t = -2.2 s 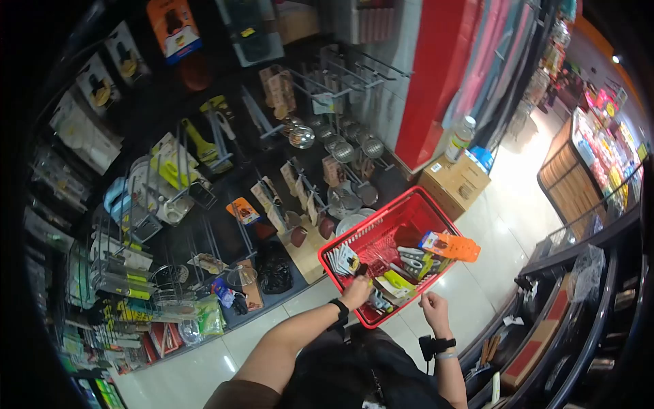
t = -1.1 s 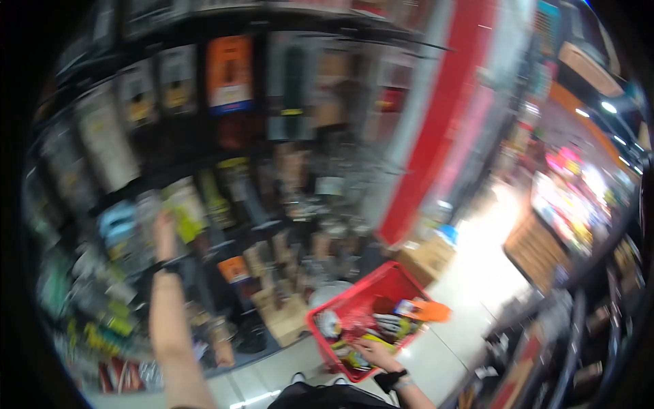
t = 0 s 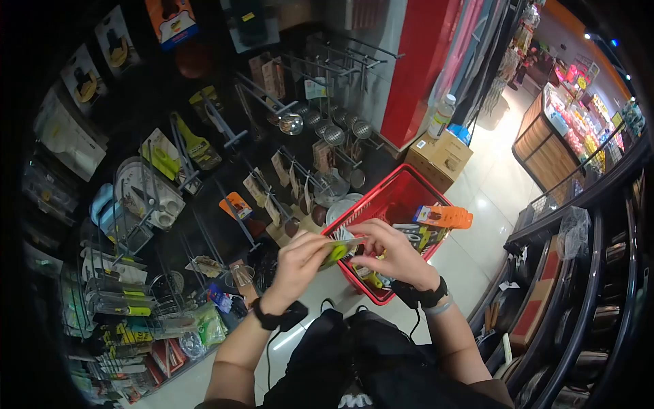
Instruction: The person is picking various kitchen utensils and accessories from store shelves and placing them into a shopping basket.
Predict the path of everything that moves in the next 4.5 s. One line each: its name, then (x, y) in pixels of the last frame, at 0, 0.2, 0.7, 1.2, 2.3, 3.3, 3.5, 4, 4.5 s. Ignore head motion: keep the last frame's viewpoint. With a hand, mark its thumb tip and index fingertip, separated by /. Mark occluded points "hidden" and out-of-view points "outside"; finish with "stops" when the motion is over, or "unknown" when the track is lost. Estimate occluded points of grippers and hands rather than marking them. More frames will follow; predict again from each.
green-handled utensil on white card: (340, 248) (376, 252) (376, 272) stops
first bunch of steel skimmers: (356, 116) (356, 116) (356, 116) (356, 116) (356, 116) (380, 117) (395, 117) (413, 164) (399, 195)
left hand: (330, 246)/(333, 240) (367, 246)/(373, 240) (356, 278)/(355, 272) (321, 307)/(320, 305) (363, 285)/(358, 286) (371, 300)/(364, 300) (373, 299)/(366, 298) (374, 298)/(367, 298) (375, 303)/(369, 303)
right hand: (361, 251)/(357, 230) (393, 245)/(389, 239) (381, 268)/(379, 263) (416, 269)/(416, 263) (370, 73)/(374, 64) (368, 63)/(364, 70) (382, 63)/(376, 70) (405, 126)/(401, 131) (412, 161)/(409, 165)

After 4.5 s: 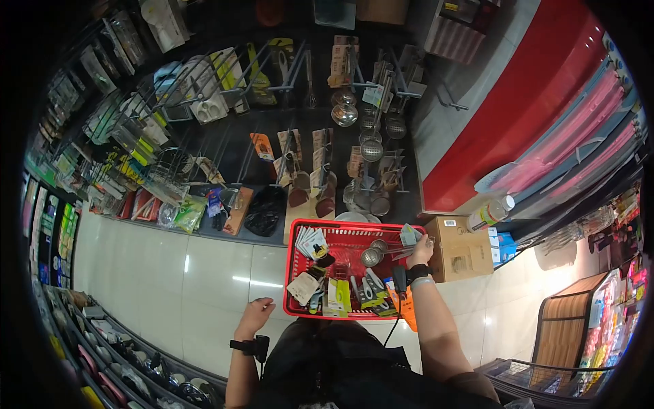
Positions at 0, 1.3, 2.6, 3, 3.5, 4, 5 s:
second bunch of steel skimmers: (375, 126) (375, 126) (381, 141) (382, 177) (386, 239) (374, 257) (378, 256)
left hand: (274, 305)/(271, 301) (266, 306)/(263, 301) (265, 321)/(263, 317) (269, 313)/(268, 308) (268, 314)/(266, 308) (263, 319)/(262, 313) (271, 317)/(269, 311)
right hand: (427, 234)/(423, 235) (390, 106)/(406, 95) (387, 82)/(390, 84) (395, 106)/(393, 110) (424, 197)/(419, 198) (412, 232)/(410, 230) (431, 229)/(440, 230)

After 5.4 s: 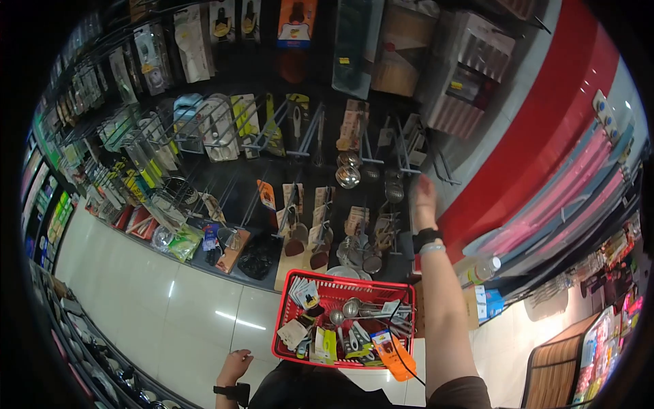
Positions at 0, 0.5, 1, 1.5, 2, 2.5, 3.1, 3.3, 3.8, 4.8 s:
third bunch of steel skimmers: (400, 172) (400, 172) (408, 179) (419, 221) (406, 262) (372, 312) (373, 314) (365, 317) stops
left hand: (252, 360)/(249, 355) (249, 373)/(246, 370) (253, 370)/(250, 367) (260, 358)/(258, 354) (259, 356)/(257, 351) (252, 361)/(249, 356) (259, 359)/(257, 354) (260, 358)/(257, 353) (260, 364)/(259, 364) (230, 373)/(227, 374)
right hand: (421, 183)/(425, 171) (416, 140)/(425, 134) (418, 142)/(420, 144) (432, 175)/(428, 182) (437, 217)/(430, 221) (414, 290)/(410, 291) (405, 308)/(406, 306) (412, 293)/(406, 292) (334, 348)/(330, 340) (356, 135)/(378, 119)

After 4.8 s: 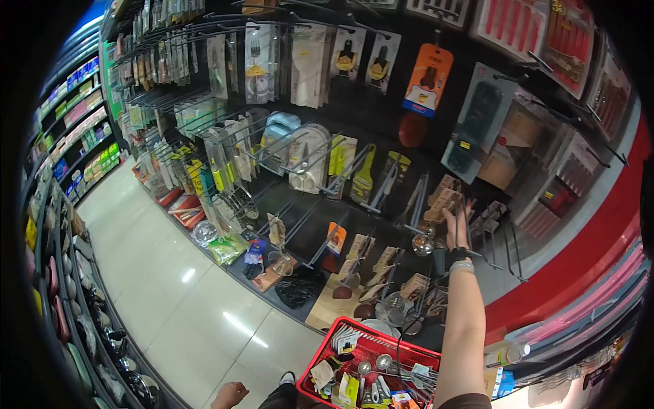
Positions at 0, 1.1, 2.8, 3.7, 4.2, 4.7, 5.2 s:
steel ladles with cardboard labels: (434, 220) (438, 295) (411, 367) (400, 372) stops
left hand: (249, 392)/(244, 391) (271, 389)/(266, 386) (276, 388)/(272, 385) (264, 384)/(259, 382) (260, 396)/(255, 394) (253, 388)/(251, 386) (195, 371)/(197, 372)
right hand: (449, 210)/(470, 198) (466, 267)/(462, 264) (426, 369)/(428, 371) (456, 262)/(463, 251) (352, 347)/(349, 337) (314, 401)/(314, 397) (207, 360)/(214, 361)

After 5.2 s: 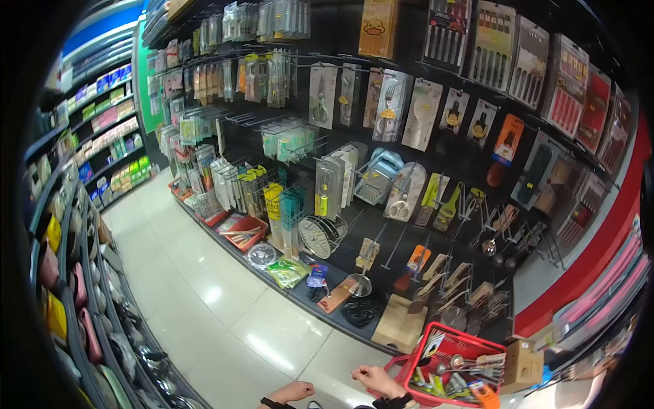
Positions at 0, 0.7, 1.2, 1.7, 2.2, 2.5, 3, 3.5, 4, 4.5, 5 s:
green-handled tools in gray packs: (325, 192) (325, 192) (325, 192) (326, 188) (319, 194) (316, 199) (347, 234) (461, 315) (468, 353) (457, 361) (446, 355)
left hand: (314, 392)/(313, 393) (302, 255)/(304, 257) (321, 173)/(315, 161) (325, 167)/(327, 159) (316, 165)/(319, 164) (312, 177)/(314, 175) (348, 214)/(354, 215) (358, 234)/(362, 235) (377, 253)/(378, 253) (366, 253)/(367, 253) (351, 232)/(352, 232)
right hand: (353, 373)/(354, 373) (323, 281)/(322, 281) (341, 181)/(354, 171) (334, 169)/(339, 164) (327, 167)/(328, 167) (319, 175)/(322, 173) (370, 233)/(374, 237) (482, 347)/(480, 349) (467, 376)/(463, 380) (448, 393)/(447, 396) (433, 403)/(433, 405)

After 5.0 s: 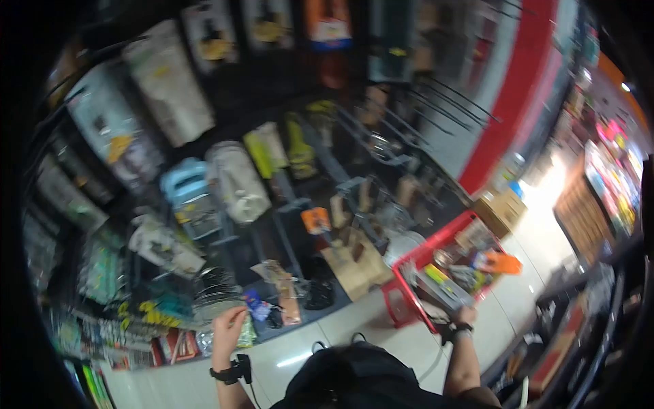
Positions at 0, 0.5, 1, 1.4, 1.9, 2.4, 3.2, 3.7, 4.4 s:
green-handled tools in gray packs: (445, 287) (443, 306) (443, 306) (443, 306) (443, 306) (443, 306) (443, 306) hidden hidden
dark-handled tool in white pack: (167, 248) (167, 248) (175, 241) (177, 245) (173, 236) (185, 273) (266, 326) (445, 297) (447, 290)
left hand: (250, 312)/(250, 308) (167, 264)/(151, 256) (166, 240)/(140, 211) (158, 234)/(156, 214) (154, 223)/(156, 222) (157, 269)/(151, 258) (261, 327)/(264, 320) (309, 303)/(318, 296) (286, 296)/(288, 291)
right hand: (469, 320)/(470, 321) (470, 299)/(473, 295) (466, 304)/(472, 299) (464, 311)/(474, 305) (440, 304)/(447, 296) (374, 293)/(376, 284) (272, 337)/(267, 317) (491, 303)/(483, 301) (467, 315)/(468, 317)

